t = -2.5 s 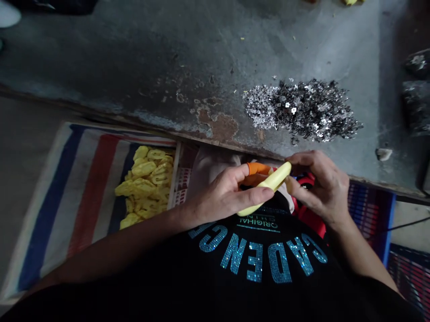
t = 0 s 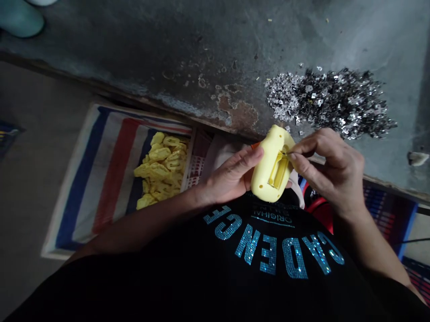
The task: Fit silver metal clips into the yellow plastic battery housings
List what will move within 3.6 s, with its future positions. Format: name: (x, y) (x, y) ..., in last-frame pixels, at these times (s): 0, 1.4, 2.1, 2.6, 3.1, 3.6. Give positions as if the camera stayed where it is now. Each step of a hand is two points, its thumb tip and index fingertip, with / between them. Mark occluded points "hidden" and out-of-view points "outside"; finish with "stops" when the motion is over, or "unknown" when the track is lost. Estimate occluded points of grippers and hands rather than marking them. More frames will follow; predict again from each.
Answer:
yellow plastic battery housing: (273, 165) (274, 167) (272, 165) (272, 163) (274, 162) (264, 151)
left hand: (264, 143)/(289, 142) (266, 144)/(290, 143) (261, 141)/(291, 148) (278, 169)/(280, 155) (269, 163)/(261, 160) (249, 120)/(278, 142)
right hand: (288, 154)/(293, 161) (286, 151)/(290, 159) (290, 157)/(284, 153) (278, 161)/(281, 135) (279, 161)/(287, 134) (327, 148)/(331, 150)

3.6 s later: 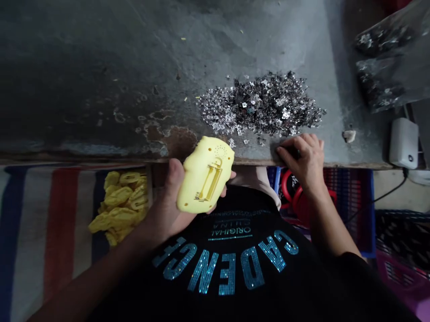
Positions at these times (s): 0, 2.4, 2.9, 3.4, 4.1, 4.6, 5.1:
yellow plastic battery housing: (206, 175) (97, 177) hidden hidden hidden hidden hidden
yellow plastic battery housing: hidden hidden outside (127, 4) (176, 172) (207, 186) (219, 190)
silver metal clip: hidden hidden hidden hidden hidden (314, 125) (303, 143)
left hand: (169, 154)/(224, 159) (92, 194)/(130, 172) unknown
right hand: (279, 148)/(283, 148) (110, 172)/(45, 137) outside (145, 30)/(143, 10) (213, 190)/(209, 168) (314, 127)/(312, 126) (305, 145)/(304, 146)

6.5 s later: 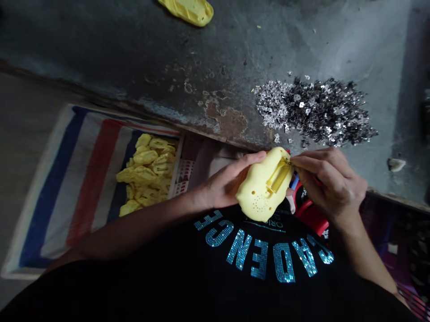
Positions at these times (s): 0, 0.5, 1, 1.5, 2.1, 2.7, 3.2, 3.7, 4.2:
yellow plastic battery housing: (265, 184) (262, 187) (265, 184) (264, 184) (264, 186) (273, 177) (279, 179) (246, 156) (252, 153)
left hand: (270, 150)/(291, 163) (268, 152)/(288, 166) (271, 158)/(280, 154) (269, 154)/(287, 163) (270, 158)/(283, 158) (271, 188)/(279, 165) (269, 198)/(283, 172) (244, 187)/(253, 131) (241, 136)/(267, 134)
right hand: (295, 167)/(288, 163) (292, 166)/(278, 164) (285, 171)/(284, 154) (288, 170)/(286, 156) (283, 170)/(281, 158) (283, 169)/(283, 160) (287, 173)/(290, 163) (276, 171)/(274, 167) (301, 149)/(299, 151)

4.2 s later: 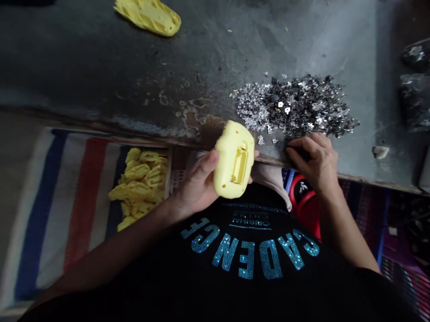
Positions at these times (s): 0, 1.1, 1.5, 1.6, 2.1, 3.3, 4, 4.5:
yellow plastic battery housing: (234, 160) (248, 175) (250, 174) (250, 173) (249, 174) (249, 174) (247, 176) (254, 180)
silver metal clip: hidden (260, 167) (260, 166) (261, 166) (264, 169) (261, 166) (259, 163) (268, 172)
left hand: (216, 146)/(250, 138) (232, 152)/(270, 158) (237, 152)/(271, 155) (237, 153)/(270, 156) (234, 152)/(268, 157) (238, 152)/(271, 156) (228, 157)/(266, 160) (243, 176)/(259, 154)
right hand: (288, 148)/(287, 149) (268, 170)/(257, 170) (267, 171)/(255, 172) (268, 171)/(256, 172) (272, 171)/(259, 173) (270, 169)/(258, 172) (275, 174)/(256, 170) (268, 174)/(263, 153)

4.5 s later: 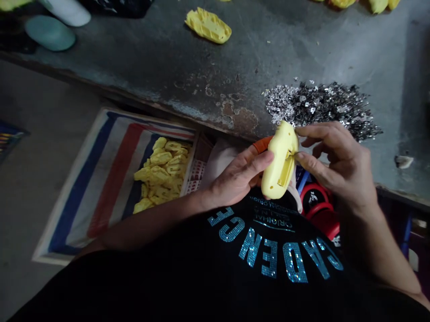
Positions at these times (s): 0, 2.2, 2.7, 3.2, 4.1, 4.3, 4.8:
yellow plastic battery housing: (279, 161) hidden hidden (261, 154) (263, 154) (266, 155) (267, 158)
right hand: (292, 158)/(291, 136) (295, 152)/(291, 159) unknown

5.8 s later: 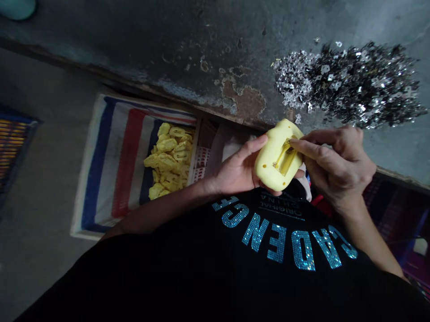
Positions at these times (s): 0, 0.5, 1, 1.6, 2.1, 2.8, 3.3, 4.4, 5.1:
yellow plastic battery housing: (279, 156) (279, 158) (278, 158) (284, 155) (280, 152) (287, 157) (305, 172) hidden hidden
yellow plastic battery housing: outside outside outside outside outside outside outside outside (273, 145)
left hand: (267, 134)/(297, 142) (266, 133)/(297, 147) (268, 133)/(298, 146) (279, 141)/(290, 137) (283, 152)/(289, 133) (290, 144)/(296, 135) unknown
right hand: (298, 156)/(288, 142) (304, 159)/(291, 147) (305, 156)/(291, 148) (294, 150)/(296, 118) (285, 149)/(292, 108) (297, 153)/(294, 112) (309, 175)/(332, 125) (194, 4)/outside (369, 146)/(365, 143)

